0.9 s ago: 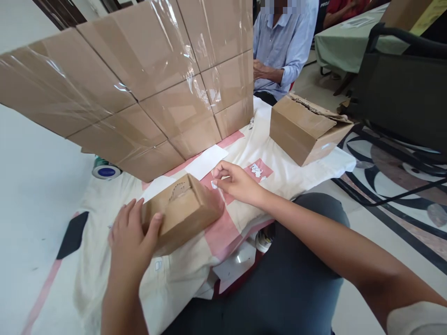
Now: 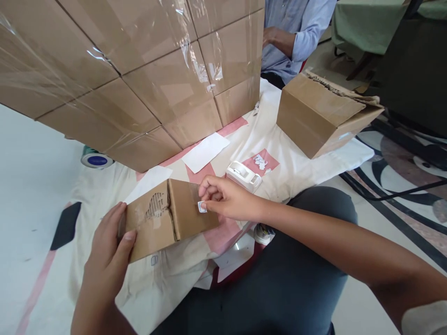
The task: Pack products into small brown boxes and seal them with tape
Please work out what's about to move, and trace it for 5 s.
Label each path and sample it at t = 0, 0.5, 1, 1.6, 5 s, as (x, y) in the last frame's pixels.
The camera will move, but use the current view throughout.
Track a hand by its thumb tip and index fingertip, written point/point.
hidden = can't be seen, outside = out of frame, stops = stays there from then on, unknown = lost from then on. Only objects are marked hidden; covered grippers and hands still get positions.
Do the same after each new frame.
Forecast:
small brown box with torn patch: (168, 217) (174, 217) (178, 216) (177, 217) (267, 89)
small white label: (203, 207) (209, 208) (212, 206) (208, 208) hidden
left hand: (130, 228)/(124, 203) (145, 225)/(136, 201) (152, 222)/(142, 200) (149, 223)/(141, 201) (164, 225)/(168, 220)
right hand: (201, 208)/(203, 198) (208, 207)/(208, 198) (209, 206)/(211, 195) (209, 218)/(213, 196) (360, 102)/(434, 41)

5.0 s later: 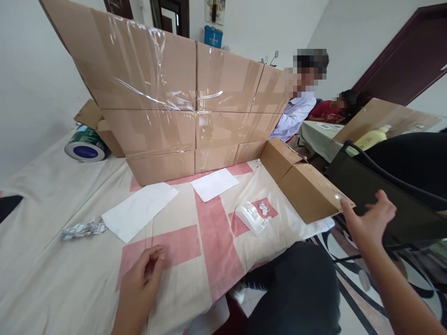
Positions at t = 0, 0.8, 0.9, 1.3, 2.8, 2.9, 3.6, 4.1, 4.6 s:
small brown box with torn patch: (281, 158) (276, 155) (276, 153) (277, 152) (269, 157) stops
large taped cardboard divider: (189, 107) (189, 107) (189, 107) (189, 107) (227, 103) (230, 103) (233, 110) stops
white paper sheet: (140, 210) (140, 210) (140, 210) (140, 210) (140, 210) (140, 210) (142, 200) (123, 210) (118, 225)
left hand: (164, 255)/(162, 250) (167, 256)/(164, 253) (165, 256)/(163, 253) (167, 254)/(165, 252) (141, 160)/(133, 154) (123, 157)/(124, 154) (1, 207)/(41, 190) outside outside
right hand: (338, 191)/(366, 176) (278, 160)/(287, 150) (277, 158)/(285, 148) (285, 153)/(300, 142) unknown

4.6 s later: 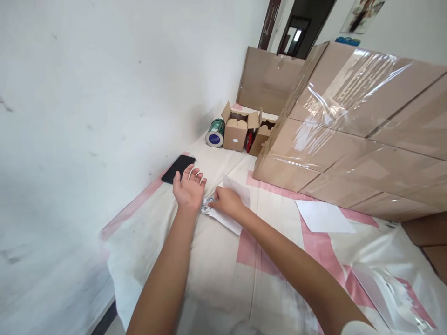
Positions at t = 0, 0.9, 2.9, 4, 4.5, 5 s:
small brown cardboard box: (237, 131) (231, 128) outside outside (404, 324) (370, 298)
green canister: (216, 133) (210, 131) hidden outside outside outside
white paper sheet: (230, 207) (211, 251) stops
left hand: (177, 170)/(191, 166) (208, 129)/(205, 131) unknown
right hand: (210, 206)/(214, 202) (224, 141)/(234, 128) outside outside outside outside

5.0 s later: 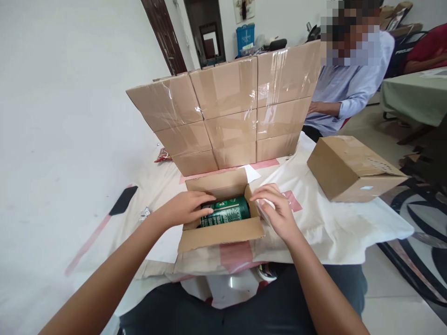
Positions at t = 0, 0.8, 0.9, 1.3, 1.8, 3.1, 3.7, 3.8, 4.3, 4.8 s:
small brown cardboard box: (220, 212) (224, 219) (221, 220) (223, 217) (222, 225) (221, 214) (212, 207) stops
left hand: (213, 212)/(218, 201) (202, 211)/(198, 214) (201, 209)/(199, 214) (199, 201)/(187, 180) (163, 230)/(191, 200) (219, 231)/(219, 205) (278, 227)/(275, 206) (276, 224)/(270, 202) (275, 225)/(265, 200) (276, 224)/(266, 199)
right hand: (258, 200)/(250, 205) (244, 197)/(246, 205) (241, 197)/(241, 204) (244, 192)/(236, 178) (262, 221)/(254, 179) (276, 190)/(275, 198) (272, 204)/(279, 212) (272, 205)/(279, 213) (276, 209)/(284, 213) (284, 221)/(295, 228)

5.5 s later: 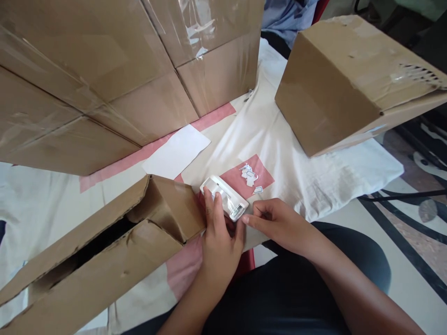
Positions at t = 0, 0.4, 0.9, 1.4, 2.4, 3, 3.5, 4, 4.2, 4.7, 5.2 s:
strip of clear tape: (244, 214) (247, 217) (247, 216) (245, 215) (245, 216) (245, 216) (245, 215) (244, 215) (247, 215) (253, 235) (207, 274)
right hand: (241, 220)/(266, 226) (238, 225)/(266, 232) (242, 222)/(266, 232) (242, 218)/(261, 230) (242, 221)/(263, 231) (242, 221)/(262, 231) (242, 220)/(262, 231) (242, 217)/(260, 227) (246, 219)/(264, 226) (253, 241)/(270, 244) (207, 271)/(212, 273)

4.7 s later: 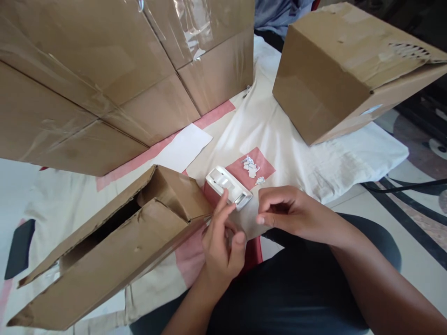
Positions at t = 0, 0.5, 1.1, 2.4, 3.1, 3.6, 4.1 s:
small brown cardboard box: (119, 244) (119, 244) (109, 257) (142, 232) (123, 249) stops
strip of clear tape: (254, 219) (211, 255) outside (69, 254) (66, 276) stops
small white label: hidden hidden hidden hidden hidden (252, 165) (255, 174)
left hand: (242, 232)/(234, 204) (195, 260)/(201, 262) outside (52, 269)/(89, 220) unknown
right hand: (253, 221)/(270, 226) (211, 251)/(216, 254) outside/(31, 284) (105, 285)/(105, 237) (192, 195)/(180, 186) (258, 163)/(251, 164) (259, 171)/(258, 170)

